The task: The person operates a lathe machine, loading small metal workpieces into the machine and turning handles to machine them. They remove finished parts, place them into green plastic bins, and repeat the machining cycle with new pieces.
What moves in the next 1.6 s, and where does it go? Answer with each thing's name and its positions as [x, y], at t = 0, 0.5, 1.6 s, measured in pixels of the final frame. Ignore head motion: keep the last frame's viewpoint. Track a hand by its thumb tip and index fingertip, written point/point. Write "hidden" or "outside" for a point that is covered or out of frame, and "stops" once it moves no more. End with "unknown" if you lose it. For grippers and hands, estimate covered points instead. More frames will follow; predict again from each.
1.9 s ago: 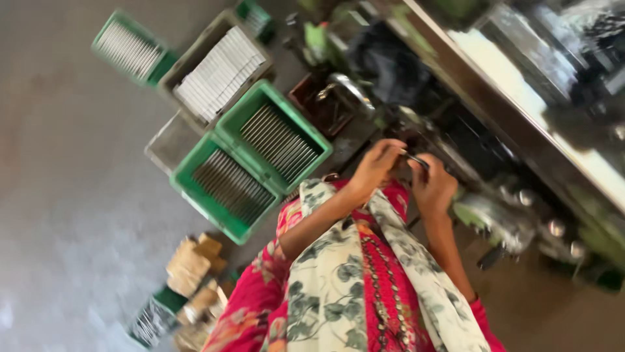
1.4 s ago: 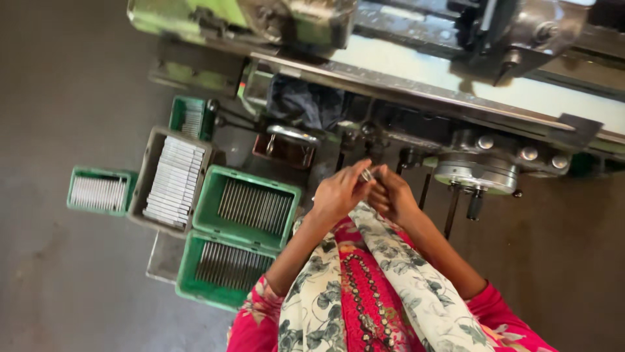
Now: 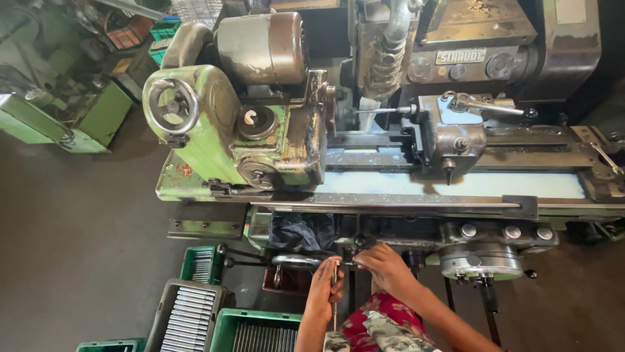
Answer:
slim steel rod: [335, 293] [336, 295] [393, 179]
small metal driving dog clamp: [335, 263] [332, 267] [369, 179]
left hand: [331, 262]/[339, 259] [334, 266]/[339, 264] [399, 181]/[381, 193]
right hand: [366, 270]/[356, 259] [366, 272]/[360, 262] [403, 173]/[424, 187]

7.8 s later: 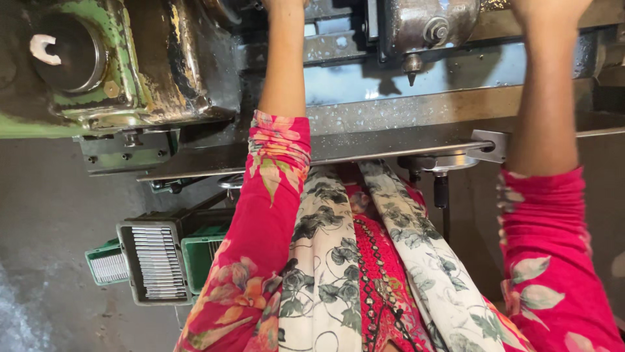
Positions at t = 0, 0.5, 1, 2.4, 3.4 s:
slim steel rod: hidden [293, 16] [272, 39] [216, 221] [238, 234]
small metal driving dog clamp: hidden [253, 12] hidden [211, 233] [268, 240]

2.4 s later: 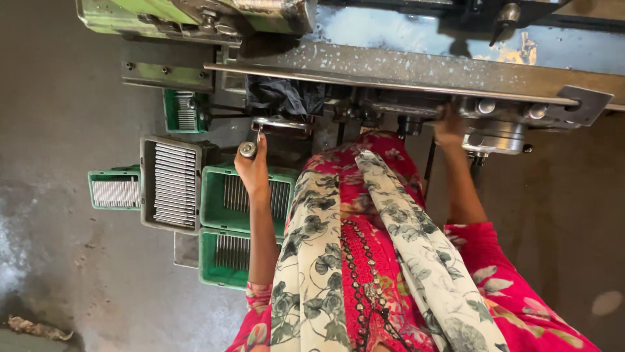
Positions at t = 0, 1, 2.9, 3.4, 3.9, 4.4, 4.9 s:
slim steel rod: [256, 140] [285, 146] hidden hidden hidden hidden hidden
slim steel rod: hidden hidden hidden hidden hidden [309, 152] [315, 163]
small metal driving dog clamp: [248, 150] [314, 159] [419, 169] [421, 166] [418, 156] [321, 135] [320, 157]
left hand: [262, 136]/[262, 148] [318, 145]/[309, 156] [286, 203]/[286, 200] [259, 253]/[243, 237] [260, 243]/[252, 236] [302, 146]/[309, 146] [304, 158]/[322, 150]
right hand: [433, 107]/[437, 95] [333, 141]/[336, 159] [424, 169]/[427, 164] [425, 165]/[428, 159] [423, 156]/[427, 151] [333, 136]/[337, 133] [332, 164]/[336, 157]

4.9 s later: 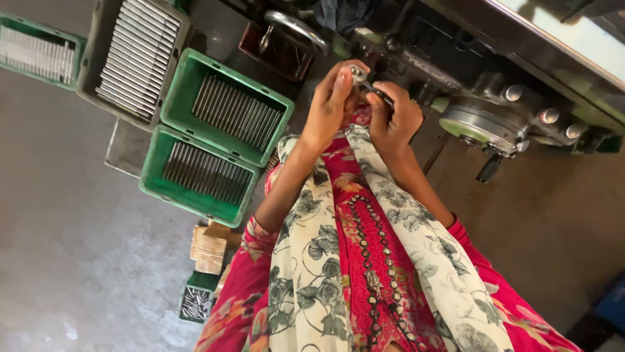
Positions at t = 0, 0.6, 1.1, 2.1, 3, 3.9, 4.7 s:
slim steel rod: [352, 83] [378, 166] [332, 107] [427, 38] outside outside outside
small metal driving dog clamp: [361, 77] [383, 164] [338, 71] [410, 25] outside hidden hidden
left hand: [344, 69]/[364, 71] [378, 183]/[388, 150] [346, 70]/[352, 73] [434, 35]/[424, 48] outside outside outside
right hand: [373, 91]/[381, 84] [370, 165]/[369, 175] [393, 90]/[390, 91] [453, 53]/[473, 39] outside outside outside

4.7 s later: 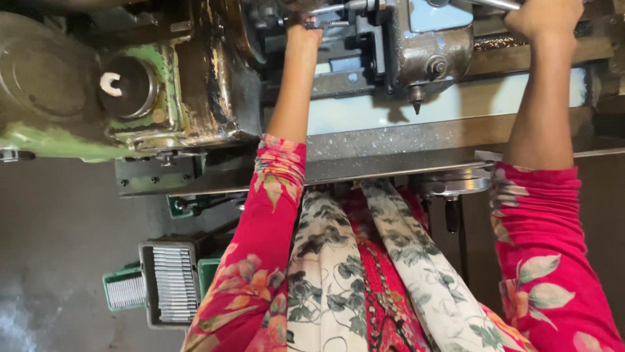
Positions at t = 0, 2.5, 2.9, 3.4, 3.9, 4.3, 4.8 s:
slim steel rod: [329, 24] [294, 76] [185, 210] [259, 218] [260, 233] [246, 230] [292, 257]
small metal driving dog clamp: hidden [279, 47] [155, 197] [241, 222] [284, 240] [270, 234] [283, 232]
steel tailstock lever with black knob: [498, 3] [522, 18] hidden hidden hidden hidden hidden
left hand: outside [296, 44]/[294, 44] [174, 183]/[178, 183] [263, 204]/[267, 213] [301, 224]/[286, 238] [274, 220]/[274, 231] [279, 237]/[293, 245]
right hand: [512, 19]/[523, 11] [584, 169]/[587, 162] [425, 146]/[428, 141] [310, 197]/[307, 202] [310, 205]/[310, 217] [293, 220]/[293, 232] [300, 234]/[301, 231]

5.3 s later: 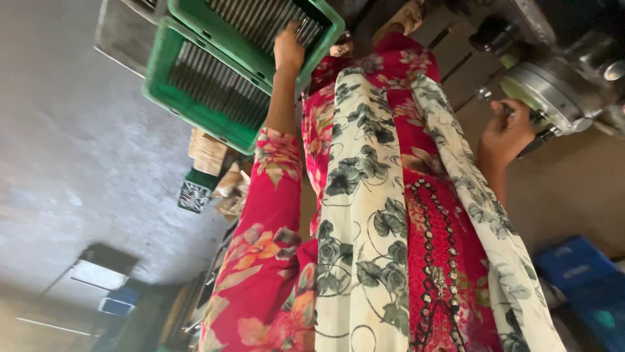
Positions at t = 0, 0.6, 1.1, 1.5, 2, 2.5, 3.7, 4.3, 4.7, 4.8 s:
slim steel rod: hidden hidden hidden [229, 85] outside [439, 24] [414, 41] [390, 44] [452, 15] outside
small metal driving dog clamp: [485, 95] [489, 92] [492, 84] [483, 82] outside [458, 20] outside [431, 3] outside outside
left hand: [294, 35]/[299, 11] [259, 69]/[251, 48] [243, 90]/[232, 63] [227, 75]/[224, 73] outside outside/[459, 13] outside [444, 13]/[431, 16] [511, 19]/[502, 3] [539, 6]/outside
right hand: [499, 105]/[502, 104] [504, 101]/[507, 99] [508, 96]/[510, 94] [496, 89]/[499, 85] [492, 1]/[492, 3] [467, 42]/[482, 40] [500, 45]/[492, 46] [451, 56]/[459, 33] [515, 52]/[532, 41] [552, 39]/[570, 32]

